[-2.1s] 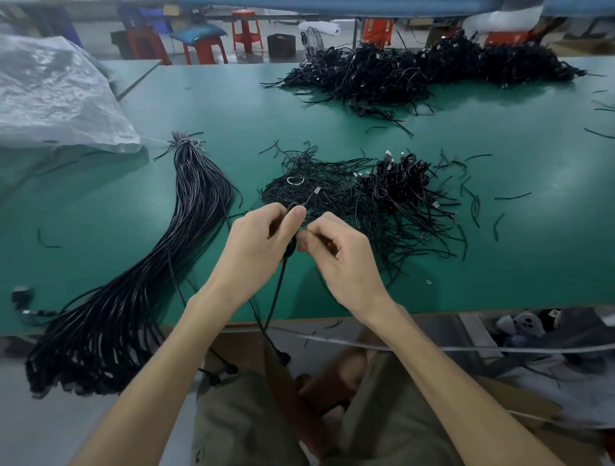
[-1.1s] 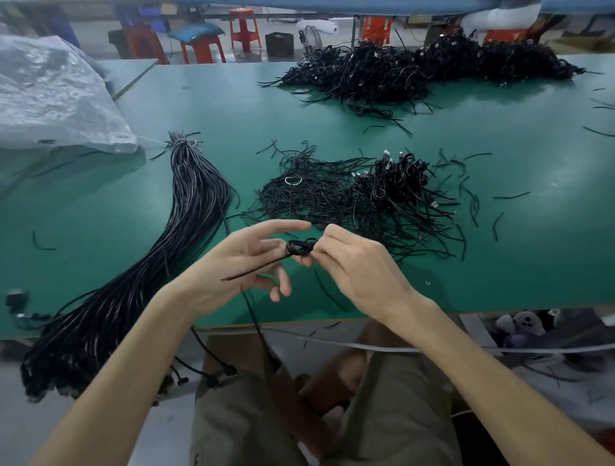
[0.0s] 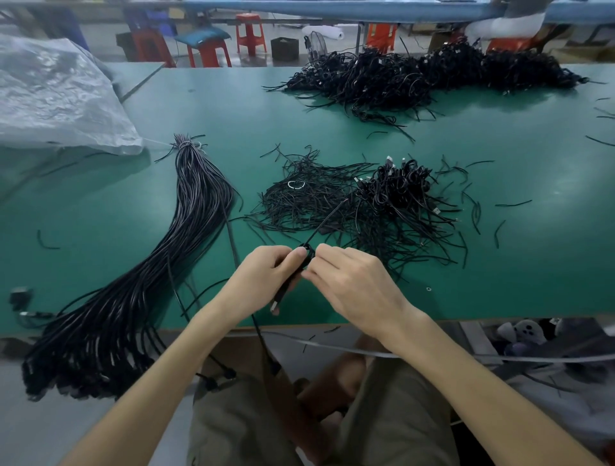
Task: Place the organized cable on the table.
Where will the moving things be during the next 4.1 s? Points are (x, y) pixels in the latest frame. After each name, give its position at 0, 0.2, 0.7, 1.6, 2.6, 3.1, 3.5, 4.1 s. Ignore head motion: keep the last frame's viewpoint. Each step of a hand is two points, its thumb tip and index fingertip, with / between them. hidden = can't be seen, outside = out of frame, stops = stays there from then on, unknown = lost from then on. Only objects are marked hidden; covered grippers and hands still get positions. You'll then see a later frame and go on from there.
black USB cable: (302, 259) (298, 262) (386, 189) hidden hidden hidden hidden hidden
black USB cable: (234, 248) (234, 248) (234, 248) (288, 229) (326, 268) (319, 233) (285, 260) (270, 250)
left hand: (305, 245)/(289, 279) (303, 245)/(285, 272) (240, 238)/(219, 249) (268, 216)/(282, 220) (299, 266)/(307, 303) (311, 246)/(337, 244) (251, 193)/(275, 200) (239, 188)/(246, 210)
right hand: (307, 265)/(319, 272) (307, 261)/(312, 247) (381, 189)/(386, 182) (344, 248)/(328, 243) (339, 256)/(363, 285) (341, 220)/(347, 270) (302, 264)/(326, 298) (314, 240)/(330, 275)

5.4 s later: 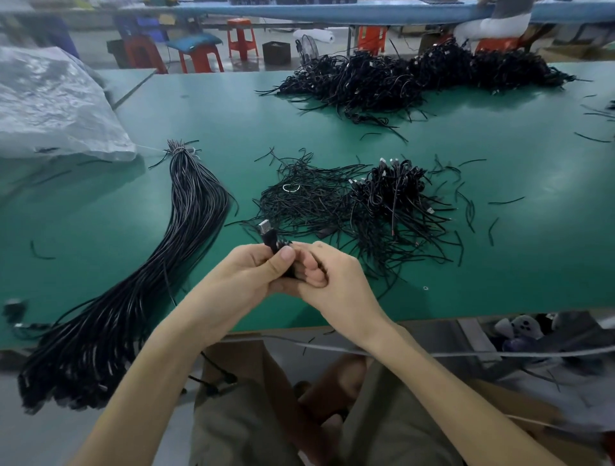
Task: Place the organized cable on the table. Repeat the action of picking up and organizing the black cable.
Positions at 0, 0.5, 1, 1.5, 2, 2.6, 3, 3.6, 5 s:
black USB cable: (286, 256) (295, 265) (284, 267) (292, 278) (291, 275) (290, 236) (260, 227) (268, 227) (285, 236)
left hand: (292, 249)/(313, 269) (292, 255)/(303, 266) (284, 261)/(291, 276) (291, 265)/(294, 289) (306, 273)/(290, 278) (278, 231)/(280, 254) (252, 229)/(264, 246) (257, 228)/(268, 248) (272, 234)/(268, 257)
right hand: (278, 282)/(281, 251) (292, 274)/(291, 257) (290, 282)/(291, 251) (320, 288)/(304, 282) (328, 284)/(308, 281) (299, 239)/(305, 217) (301, 214)/(321, 210) (322, 214)/(330, 223) (281, 249)/(290, 236)

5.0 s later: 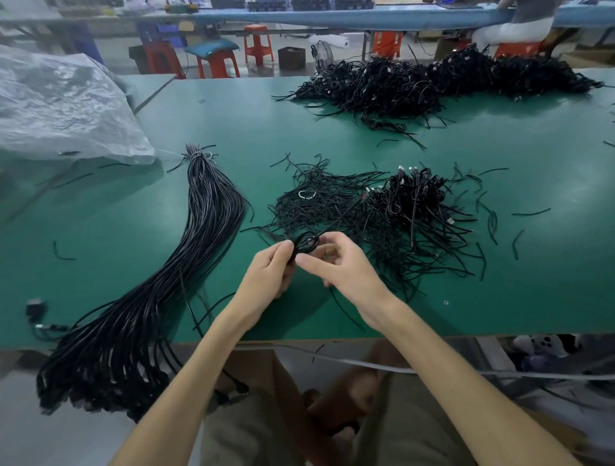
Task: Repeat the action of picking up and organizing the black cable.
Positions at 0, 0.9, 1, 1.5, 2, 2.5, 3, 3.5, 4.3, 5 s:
black USB cable: (302, 244) (287, 244) (287, 243) (283, 242) (251, 225) (278, 237) (270, 245) (269, 246) (269, 245) (294, 240)
black twist tie: hidden hidden hidden (283, 256) (254, 263) (284, 249) (270, 256) hidden hidden hidden
left hand: (288, 241)/(283, 265) (277, 242)/(271, 265) (277, 242)/(269, 265) (273, 240)/(269, 265) (250, 235)/(254, 253) (266, 230)/(274, 261) (265, 237)/(262, 264) (265, 244)/(260, 266) (266, 240)/(258, 265) (301, 250)/(317, 224)
right hand: (297, 257)/(306, 244) (285, 257)/(298, 259) (285, 257)/(297, 261) (285, 257)/(290, 277) (267, 260)/(268, 285) (295, 250)/(295, 279) (274, 264)/(278, 281) (256, 261)/(274, 262) (271, 256)/(274, 267) (312, 238)/(317, 259)

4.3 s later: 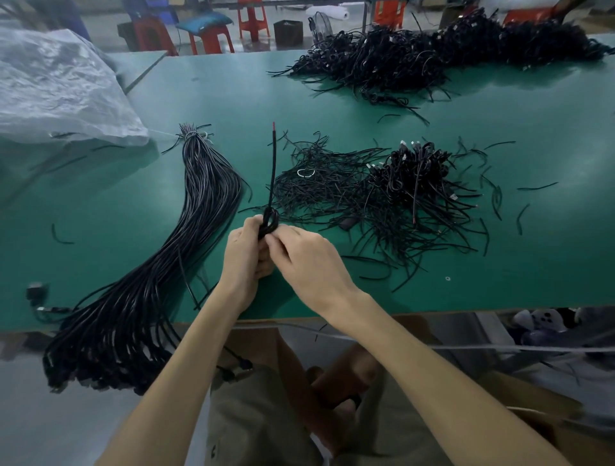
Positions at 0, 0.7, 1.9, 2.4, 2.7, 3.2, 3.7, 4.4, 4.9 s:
black USB cable: (268, 224) (293, 217) (314, 219) (294, 259) (321, 239) (411, 161) (412, 173) hidden hidden
black USB cable: hidden hidden hidden hidden hidden hidden hidden (207, 201) (324, 215)
left hand: (265, 219)/(257, 244) (300, 228)/(316, 200) (308, 217)/(324, 217) (315, 229)/(292, 262) (319, 231)/(307, 258) (237, 214)/(215, 217) (201, 233)/(180, 226) (211, 203)/(207, 211) (289, 212)/(294, 232)
right hand: (270, 235)/(273, 246) (312, 214)/(317, 236) (322, 232)/(319, 244) (319, 254)/(326, 262) (316, 241)/(326, 232) (411, 168)/(403, 180) (394, 211)/(416, 175) (359, 234)/(357, 207) (402, 208)/(372, 201)

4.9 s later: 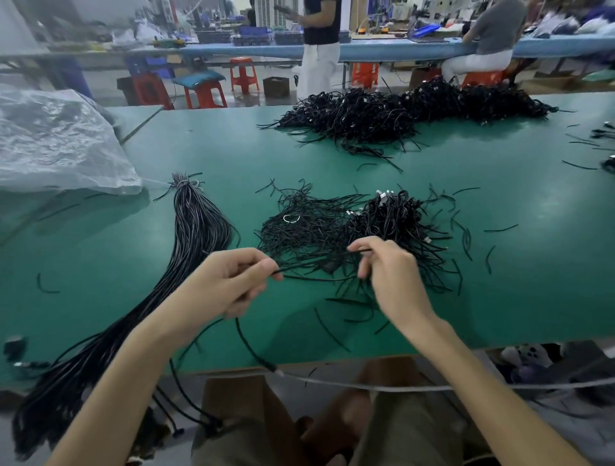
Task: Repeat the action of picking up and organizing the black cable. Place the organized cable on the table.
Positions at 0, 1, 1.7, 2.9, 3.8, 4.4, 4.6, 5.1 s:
black USB cable: (306, 262) (279, 297) (286, 289) (295, 303) (303, 291) (289, 285) (294, 284) (312, 294)
left hand: (273, 262)/(277, 280) (253, 247)/(281, 263) (267, 242)/(318, 246) (290, 261)/(312, 304) (283, 252)/(282, 288) (299, 294)/(314, 302) (303, 290)/(317, 303) (300, 298)/(315, 296)
right hand: (378, 254)/(351, 248) (288, 312)/(290, 330) (298, 282)/(310, 317) (308, 270)/(315, 298) (285, 317)/(282, 286) (279, 310)/(284, 279) (287, 314)/(291, 278) (299, 305)/(304, 263)

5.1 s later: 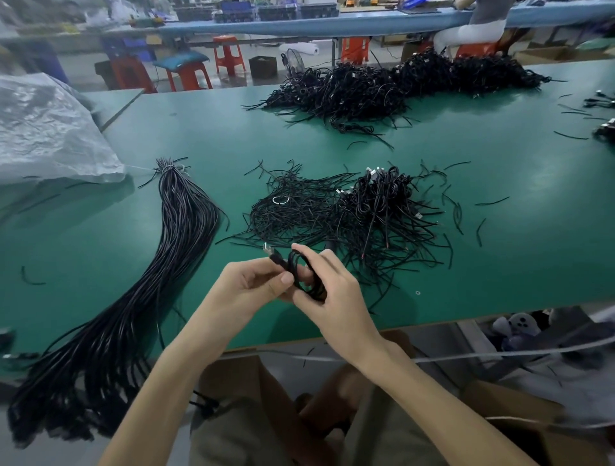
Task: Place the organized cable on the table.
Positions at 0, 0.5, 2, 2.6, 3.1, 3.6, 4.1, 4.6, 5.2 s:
black USB cable: (304, 273) (299, 275) (254, 241) (256, 244) (267, 250) (285, 260) (289, 260) (285, 259) (289, 278)
black twist tie: hidden hidden hidden (274, 244) (269, 263) (277, 281) hidden hidden hidden
left hand: (291, 277)/(306, 274) (296, 286)/(299, 287) (244, 247)/(257, 266) (245, 246)/(258, 266) (256, 249)/(256, 275) (274, 251)/(280, 281) (277, 255)/(276, 286) (271, 252)/(282, 291) (298, 289)/(308, 265)
right hand: (291, 285)/(294, 242) (290, 294)/(299, 266) (290, 233)/(296, 230) (285, 235)/(283, 241) (268, 262)/(281, 258) (270, 279)/(262, 252) (287, 272)/(297, 271) (288, 271)/(291, 299) (298, 288)/(316, 306)

